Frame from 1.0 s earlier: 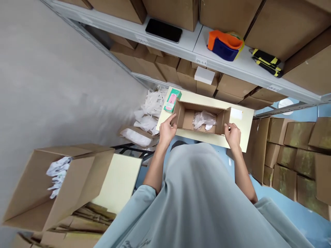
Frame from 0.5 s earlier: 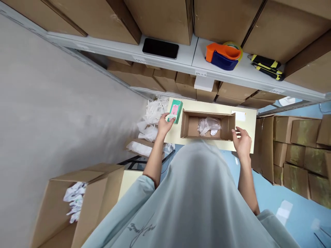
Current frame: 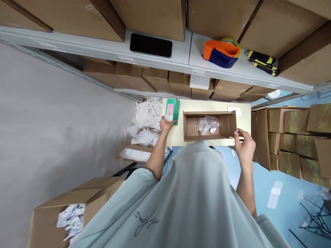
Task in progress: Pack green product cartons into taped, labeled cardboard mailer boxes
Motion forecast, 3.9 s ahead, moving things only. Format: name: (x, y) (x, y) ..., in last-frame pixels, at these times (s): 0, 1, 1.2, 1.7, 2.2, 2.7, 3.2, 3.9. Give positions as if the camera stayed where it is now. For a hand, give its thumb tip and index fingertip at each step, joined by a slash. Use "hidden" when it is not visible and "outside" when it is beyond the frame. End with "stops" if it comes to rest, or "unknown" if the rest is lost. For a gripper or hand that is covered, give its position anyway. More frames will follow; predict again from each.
open brown cardboard mailer box: (209, 126) (209, 124) (212, 124) (208, 130) (149, 204) outside outside outside
green product carton with pink label: (172, 110) (211, 124) (216, 122) (212, 128) (152, 194) outside (101, 246) (101, 243)
left hand: (175, 121)/(167, 117) (199, 130)/(203, 116) (192, 128)/(191, 117) (181, 138)/(181, 140) (132, 237)/(135, 240) outside outside outside
right hand: (236, 131)/(235, 129) (226, 128)/(222, 121) (234, 127)/(234, 123) (234, 132)/(234, 134) (173, 184)/(180, 176) (110, 239)/(122, 223) (72, 246)/(86, 229) (65, 230)/(61, 224)

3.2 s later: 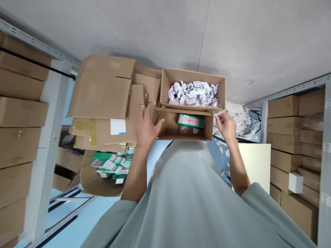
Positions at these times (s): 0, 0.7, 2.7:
crumpled white paper wad: hidden (210, 95) (194, 120)
left hand: (162, 120)/(152, 106) (168, 112)/(171, 103) (168, 113)/(172, 104)
right hand: (216, 116)/(216, 118) (207, 99)/(207, 93) unknown

